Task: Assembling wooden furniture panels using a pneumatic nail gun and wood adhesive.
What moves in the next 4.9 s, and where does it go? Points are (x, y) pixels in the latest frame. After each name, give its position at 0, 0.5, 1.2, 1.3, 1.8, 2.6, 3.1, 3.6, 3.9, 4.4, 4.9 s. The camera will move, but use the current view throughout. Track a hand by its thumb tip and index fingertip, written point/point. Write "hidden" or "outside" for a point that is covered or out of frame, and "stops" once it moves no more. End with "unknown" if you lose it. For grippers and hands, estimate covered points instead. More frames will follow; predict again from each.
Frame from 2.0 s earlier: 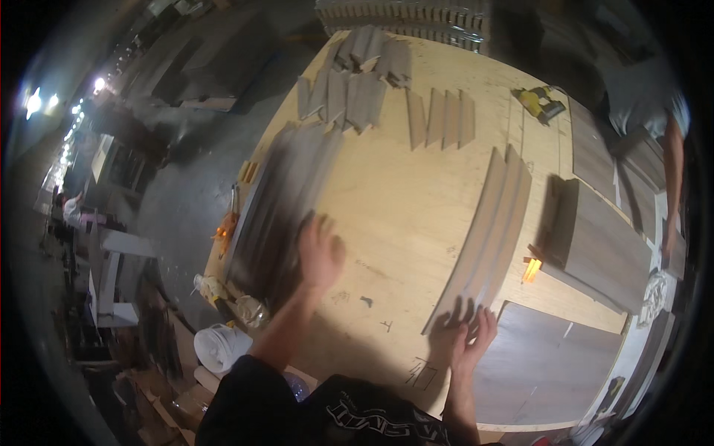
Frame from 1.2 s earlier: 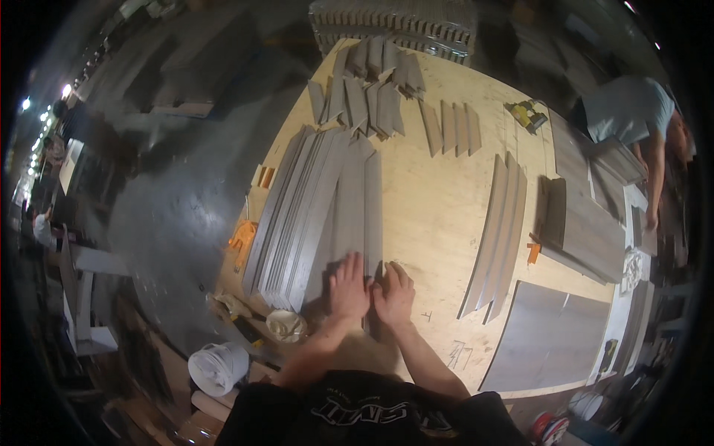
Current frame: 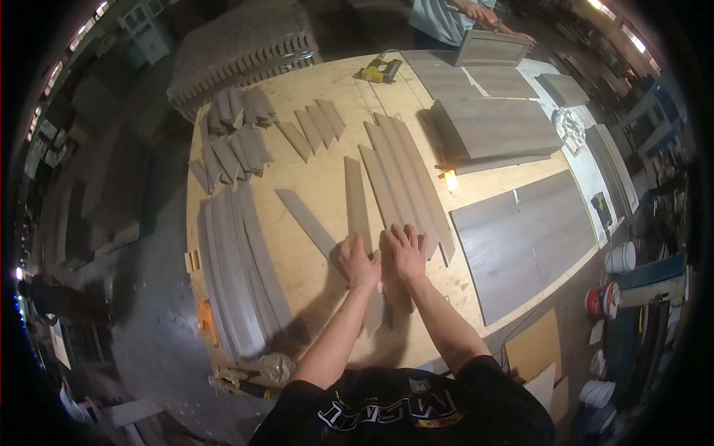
long mitred wooden strip: (386, 214) (393, 201) stops
long mitred wooden strip: (358, 226) (375, 211) stops
long mitred wooden strip: (328, 249) (309, 266) (342, 254) (337, 260) (358, 245) (369, 223) stops
long mitred wooden strip: hidden hidden hidden hidden hidden (266, 257) (276, 257) (348, 242) (348, 241) (356, 234) (356, 234)
left hand: (372, 254)/(358, 233) (333, 280)/(313, 260) (364, 274)/(341, 250) (349, 280)/(327, 255) (366, 262)/(357, 245) (355, 255)/(345, 240) (303, 299)/(281, 279) (348, 277)/(338, 256) (353, 269)/(344, 248) (353, 351)/(348, 339) (309, 393)/(291, 390)
right hand: (390, 253)/(390, 232) (372, 268)/(373, 244) (387, 266)/(393, 244) (379, 268)/(383, 247) (389, 265)/(389, 244) (392, 266)/(393, 247) (388, 276)/(390, 257) (385, 275)/(388, 256) (386, 276)/(389, 254) (373, 307)/(371, 285) (302, 370)/(286, 347)

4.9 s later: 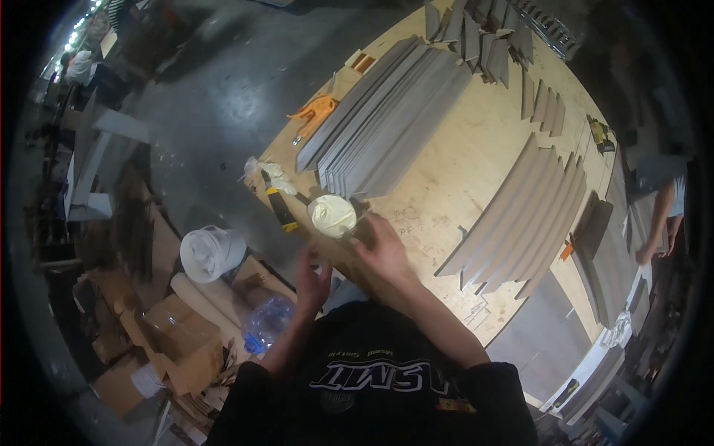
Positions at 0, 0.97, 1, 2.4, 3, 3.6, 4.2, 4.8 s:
plastic bag of glue: (332, 215) (543, 264) (546, 265) (579, 116) (580, 134) (585, 139) (574, 108) (569, 131)
left hand: (327, 262)/(315, 243) (511, 275)/(516, 260) (514, 276)/(518, 261) (481, 149)/(485, 125) unknown
right hand: (355, 241)/(367, 210) (528, 281)/(516, 238) (535, 282)/(523, 239) (580, 107)/(580, 113) (580, 126)/(579, 133) (582, 130)/(582, 137) (571, 100)/(574, 109) (564, 125)/(568, 133)

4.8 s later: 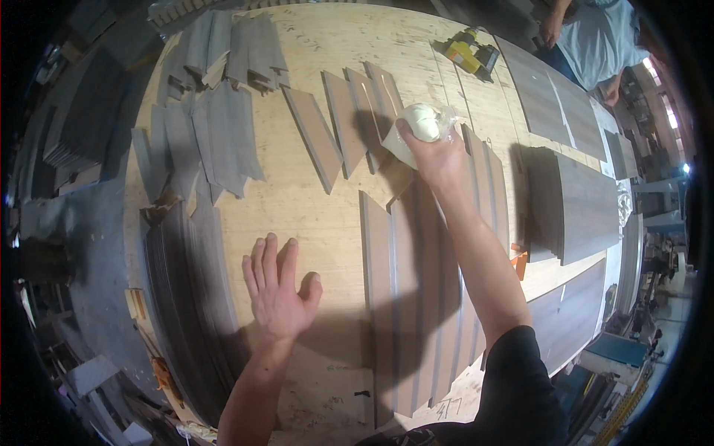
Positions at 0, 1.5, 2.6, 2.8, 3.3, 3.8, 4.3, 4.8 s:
plastic bag of glue: (416, 129) (528, 205) (513, 352) (509, 360) (538, 242) (508, 144) (517, 182) (522, 269)
left hand: (311, 280)/(291, 243) (301, 274)/(285, 241) (293, 260)/(276, 228) (294, 259)/(277, 227) (297, 264)/(285, 233) (298, 272)/(284, 238) (299, 271)/(284, 239) (297, 265)/(285, 234)
right hand: (401, 122)/(418, 121) (529, 194)/(529, 195) (512, 346)/(517, 343) (506, 355)/(513, 351) (550, 230)/(544, 225) (511, 132)/(510, 138) (518, 171)/(519, 170) (522, 260)/(525, 257)

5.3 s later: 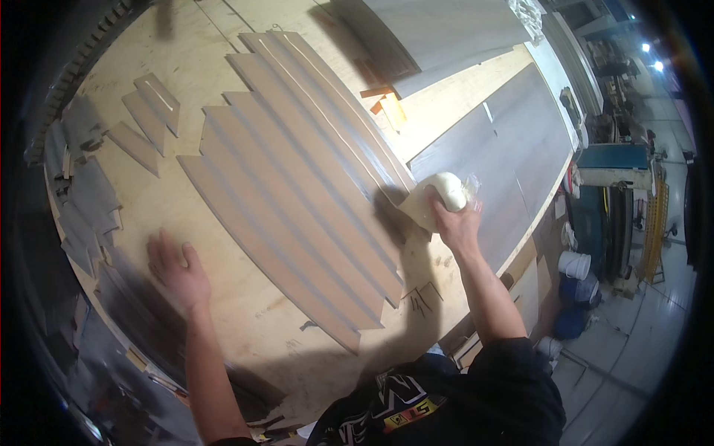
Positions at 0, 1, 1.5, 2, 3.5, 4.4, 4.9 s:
plastic bag of glue: (436, 198) (285, 43) (291, 44) (358, 120) (297, 86) (334, 140) (399, 237)
right hand: (427, 196)/(435, 186) (273, 30)/(286, 31) (278, 31)/(290, 31) (345, 108)/(357, 103) (284, 71)/(294, 74) (319, 132)/(333, 122) (389, 235)/(402, 222)

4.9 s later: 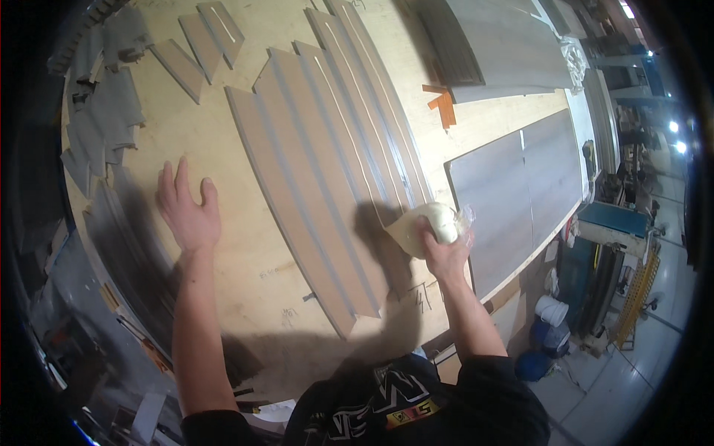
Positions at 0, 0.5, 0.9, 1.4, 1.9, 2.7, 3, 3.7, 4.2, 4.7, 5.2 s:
plastic bag of glue: (426, 227) (438, 281) (446, 214) (329, 52) (345, 72) (411, 252) (416, 281) (336, 96) (308, 67) (362, 184) (395, 281)
right hand: (418, 223)/(431, 214) (427, 279)/(439, 271) (452, 203)/(448, 197) (318, 40)/(332, 36) (332, 58)/(348, 56) (400, 254)/(416, 240) (403, 282)/(416, 270) (331, 73)/(338, 74) (294, 55)/(309, 49) (346, 179)/(364, 171) (382, 283)/(398, 267)

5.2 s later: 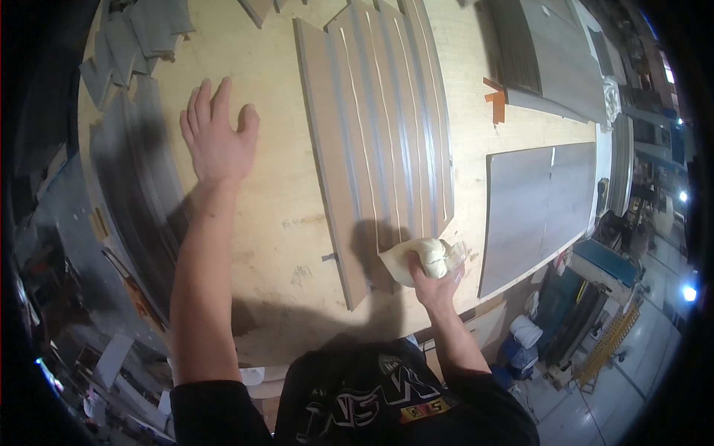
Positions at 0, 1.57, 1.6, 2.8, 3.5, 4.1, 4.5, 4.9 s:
plastic bag of glue: (418, 260) (423, 295) (421, 296) (374, 27) (375, 48) (396, 198) (401, 278) (399, 301)
right hand: (406, 259)/(423, 246) (412, 297)/(428, 285) (407, 299)/(423, 286) (373, 6)/(380, 17) (358, 33)/(377, 31) (380, 195)/(400, 183) (384, 284)/(405, 267) (385, 303)/(402, 291)

